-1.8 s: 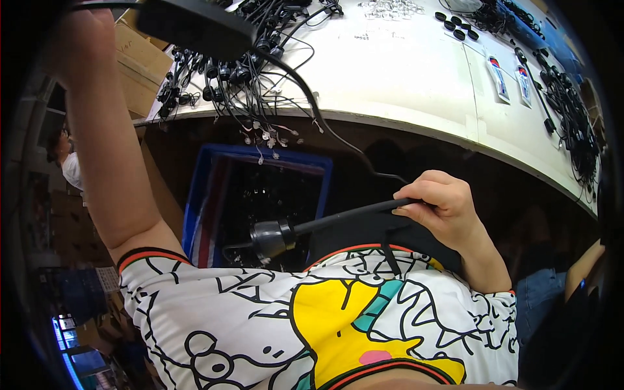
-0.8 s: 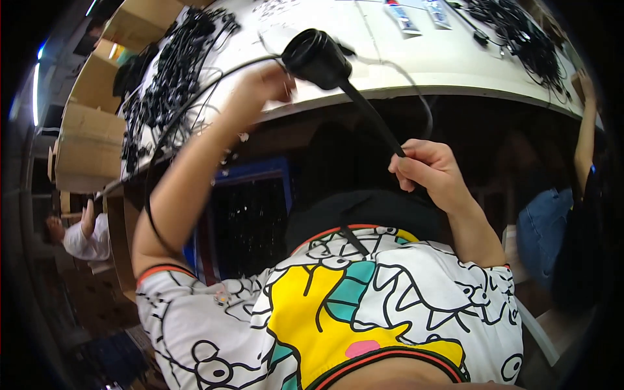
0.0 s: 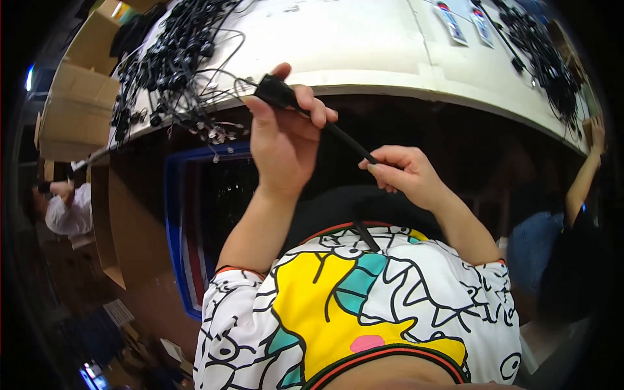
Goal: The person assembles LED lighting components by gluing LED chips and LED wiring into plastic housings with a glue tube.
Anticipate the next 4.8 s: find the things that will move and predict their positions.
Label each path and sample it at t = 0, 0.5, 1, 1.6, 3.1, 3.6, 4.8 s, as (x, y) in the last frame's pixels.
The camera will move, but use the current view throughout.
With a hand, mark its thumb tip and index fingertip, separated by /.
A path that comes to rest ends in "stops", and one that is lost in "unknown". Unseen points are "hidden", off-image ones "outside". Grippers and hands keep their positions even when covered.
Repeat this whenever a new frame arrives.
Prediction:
black gooseneck LED lamp with cable: (277, 94) (208, 104) (189, 108) (310, 115) (378, 136) (385, 147) (392, 148)
left hand: (235, 104)/(286, 65) (159, 137)/(180, 91) (164, 118)/(186, 82) (296, 111)/(325, 102) (330, 123)/(333, 126) (344, 129)/(344, 129) (342, 116)/(340, 116)
right hand: (375, 171)/(363, 165) (386, 167)/(383, 163) (380, 173)/(378, 169) (377, 148)/(370, 135) (361, 124)/(363, 135) (366, 130)/(366, 145) (372, 127)/(376, 137)

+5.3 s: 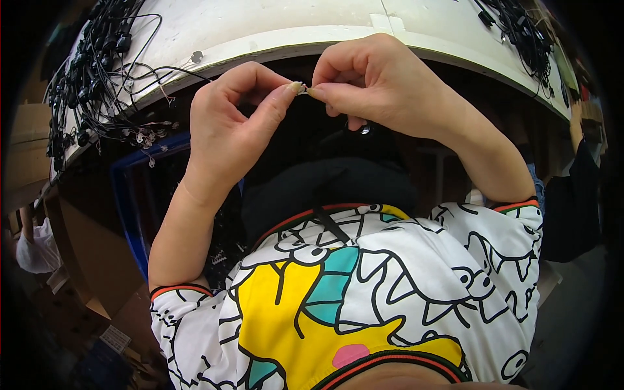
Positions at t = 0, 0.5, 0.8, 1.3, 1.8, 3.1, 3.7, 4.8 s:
black gooseneck LED lamp with cable: (362, 125) (357, 117) (321, 82) (328, 93) (307, 93) (211, 85) (258, 113) (274, 129)
white and blue glue tube: hidden hidden hidden hidden hidden outside (324, 102) (300, 153)
left hand: (291, 88)/(287, 91) (295, 95)/(295, 97) (282, 70)/(296, 76) (302, 94)/(301, 99) (283, 88)/(287, 96) (244, 81)/(236, 90) (293, 129)/(279, 122) (304, 150)/(292, 136)
right hand: (327, 96)/(330, 102) (325, 91)/(323, 104) (324, 83)/(319, 68) (330, 94)/(325, 84) (318, 95)/(310, 87) outside (321, 102)/(339, 105) (292, 134)/(304, 142)

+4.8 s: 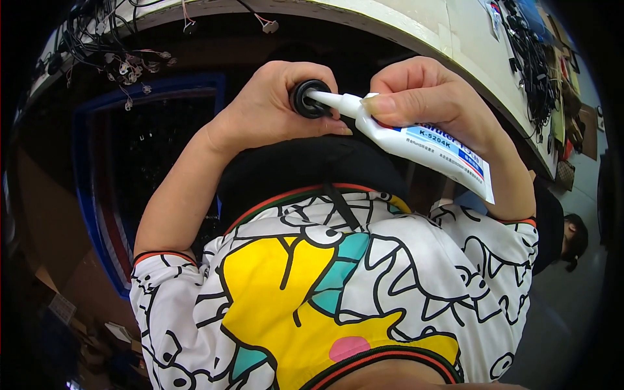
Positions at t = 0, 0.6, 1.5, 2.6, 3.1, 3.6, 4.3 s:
black gooseneck LED lamp with cable: (311, 98) (318, 83) (321, 18) (274, 70) (347, 48) (322, 48) (308, 81)
white and blue glue tube: (419, 143) (432, 132) outside stops
left hand: (340, 134)/(332, 113) (352, 116)/(342, 100) (351, 39)/(348, 11) (423, 110)/outside (354, 84)/(365, 39) (343, 85)/(353, 38) (310, 89)/(326, 74)
right hand: (376, 112)/(369, 126) (388, 88)/(378, 102) outside (306, 129)/(305, 126) (417, 58)/(396, 35) outside outside

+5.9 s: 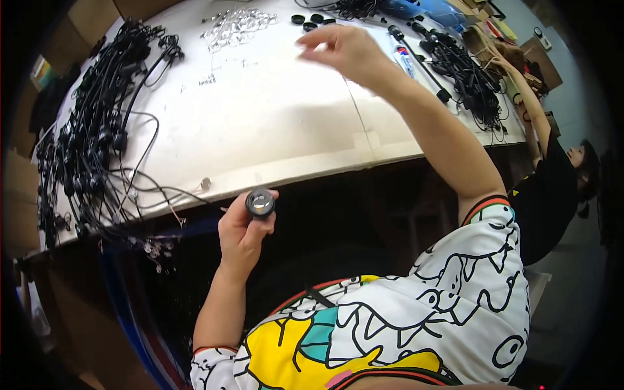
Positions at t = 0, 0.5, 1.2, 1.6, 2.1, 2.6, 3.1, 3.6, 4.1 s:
black gooseneck LED lamp with cable: (259, 204) (265, 201) (304, 209) (324, 220) (304, 211) (314, 222) (221, 217) (208, 213) (286, 159)
black plastic ring cap: (310, 27) (306, 41) (310, 227) (327, 243) (352, 258) (348, 254) (242, 221) (227, 215) (357, 170)
small clear lens: (259, 202) (266, 200) (316, 196) hidden hidden hidden (216, 208) (198, 203) hidden
left hand: (271, 214)/(275, 197) (271, 212)/(276, 190) (304, 225)/(304, 206) (325, 233)/(320, 211) (304, 222)/(297, 199) (323, 236)/(311, 214) (230, 228)/(238, 212) (215, 225)/(228, 205) (285, 174)/(309, 148)
right hand: (308, 69)/(304, 54) (301, 52)/(300, 40) (327, 216)/(318, 188) (338, 232)/(325, 200) (310, 231)/(321, 195) (326, 240)/(335, 213) (304, 222)/(283, 206) (298, 218)/(301, 209) (355, 256)/(346, 247)

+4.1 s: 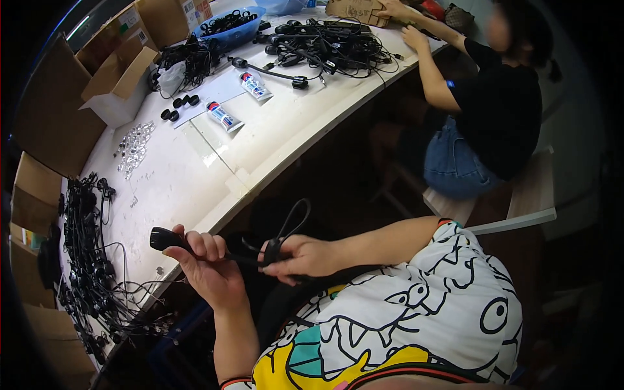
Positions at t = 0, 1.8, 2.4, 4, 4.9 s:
black gooseneck LED lamp with cable: (168, 240) (405, 76) (340, 28) (321, 32) hidden
left hand: (165, 250)/(181, 223) (392, 172)/(390, 179) (295, 22)/(294, 22) (226, 256)/(228, 239) (97, 284)/(100, 281)

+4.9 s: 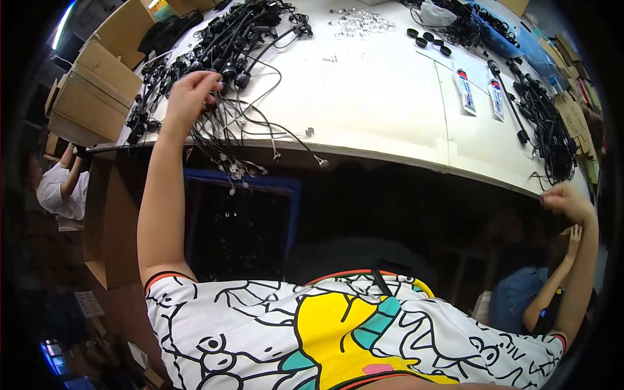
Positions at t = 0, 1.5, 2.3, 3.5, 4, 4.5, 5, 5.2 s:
black gooseneck LED lamp with cable: hidden (224, 22) (366, 180) (254, 130) (277, 150) (347, 197) (371, 190) (366, 202)
left hand: (213, 77)/(219, 77) (224, 24)/(220, 24) (291, 113)/(303, 100) (211, 149)/(230, 107) (291, 158)/(293, 121) (379, 221)/(381, 191) (370, 214)/(375, 188) (341, 179)/(352, 183)
right hand: (548, 203)/(544, 199) (360, 83)/(352, 78) (347, 150)/(355, 147) (373, 209)/(368, 201) (386, 215)/(381, 196) (354, 207)/(360, 200) (379, 200)/(381, 195) (374, 208)/(377, 202)

